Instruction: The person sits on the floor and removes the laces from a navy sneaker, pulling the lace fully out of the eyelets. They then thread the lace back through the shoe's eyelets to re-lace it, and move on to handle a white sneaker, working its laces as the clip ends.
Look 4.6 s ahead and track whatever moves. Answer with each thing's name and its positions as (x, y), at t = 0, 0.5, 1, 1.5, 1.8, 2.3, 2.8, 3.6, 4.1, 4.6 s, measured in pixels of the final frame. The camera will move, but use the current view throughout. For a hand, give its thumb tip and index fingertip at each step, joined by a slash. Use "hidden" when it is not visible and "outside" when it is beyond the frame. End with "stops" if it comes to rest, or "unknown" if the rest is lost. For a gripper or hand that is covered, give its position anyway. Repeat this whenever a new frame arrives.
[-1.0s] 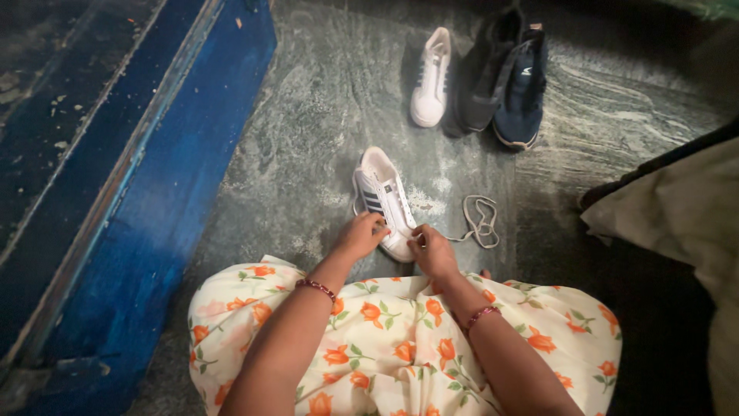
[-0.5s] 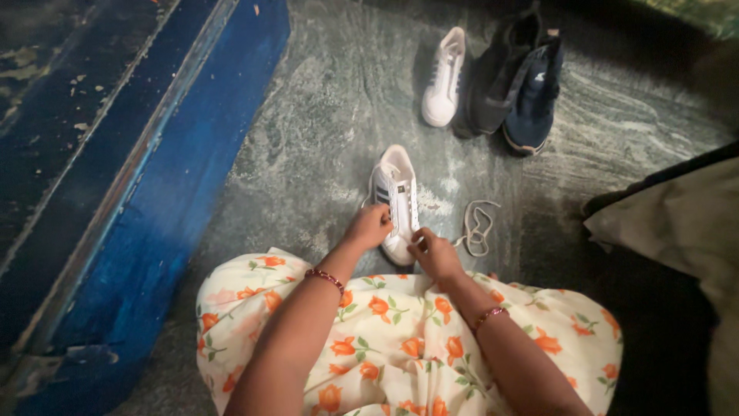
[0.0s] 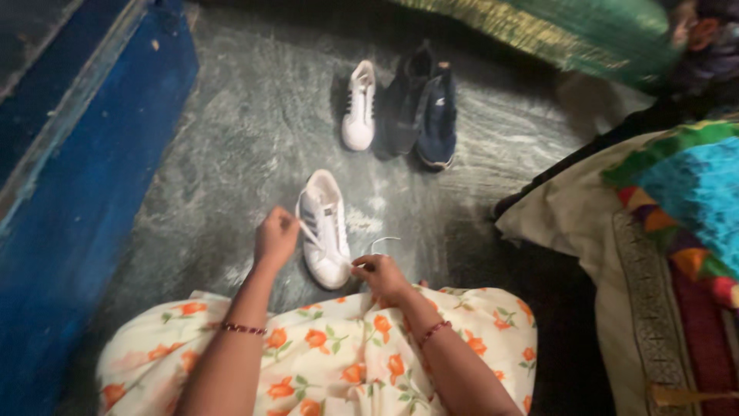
white shoelace: (352, 265) (352, 246) (353, 254) (343, 258) (282, 246) (335, 247) (343, 267) (261, 242) stops
left hand: (302, 212)/(294, 213) (254, 207)/(252, 205) (217, 197)/(213, 199) (223, 201)/(205, 194) (364, 267)/(366, 258) (301, 233)/(300, 233) (329, 249)/(330, 232) (321, 258)/(323, 258) (324, 259)/(323, 257) (327, 264)/(325, 262)
right hand: (351, 269)/(351, 265) (432, 234)/(431, 229) (470, 243)/(469, 239) (439, 252)/(433, 250) (365, 269)/(357, 260) (388, 269)/(383, 268) (366, 248)/(369, 247) (331, 270)/(339, 259) (339, 266)/(341, 262) (340, 265)/(339, 262)

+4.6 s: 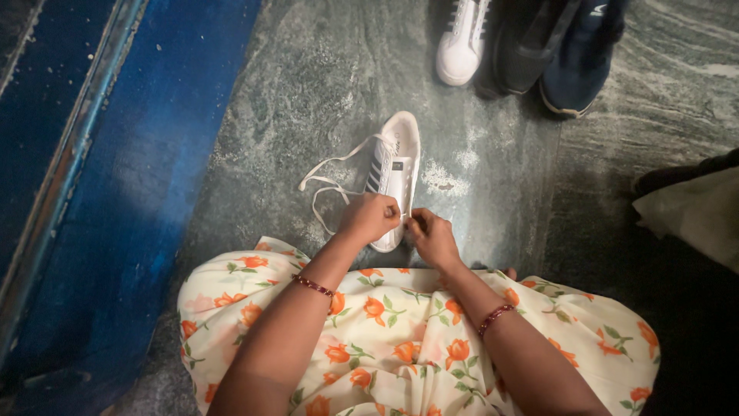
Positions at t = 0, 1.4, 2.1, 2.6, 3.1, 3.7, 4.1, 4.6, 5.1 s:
white shoelace: (329, 185) (378, 204) (384, 206) (385, 207) (403, 215) (414, 214) (408, 219) stops
left hand: (397, 218)/(395, 215) (372, 208)/(368, 200) (386, 211)/(379, 203) (383, 205)/(379, 199) (383, 207)/(382, 207) (381, 206)/(376, 201) (383, 210)/(380, 212) (381, 212)/(382, 211) (389, 214)/(385, 219)
right hand: (411, 220)/(411, 215) (419, 210)/(421, 204) (432, 213)/(433, 200) (421, 226)/(422, 223) (413, 215)/(415, 216) (426, 215)/(424, 209) (412, 218)/(414, 216) (415, 218)/(415, 217) (418, 218)/(423, 218)

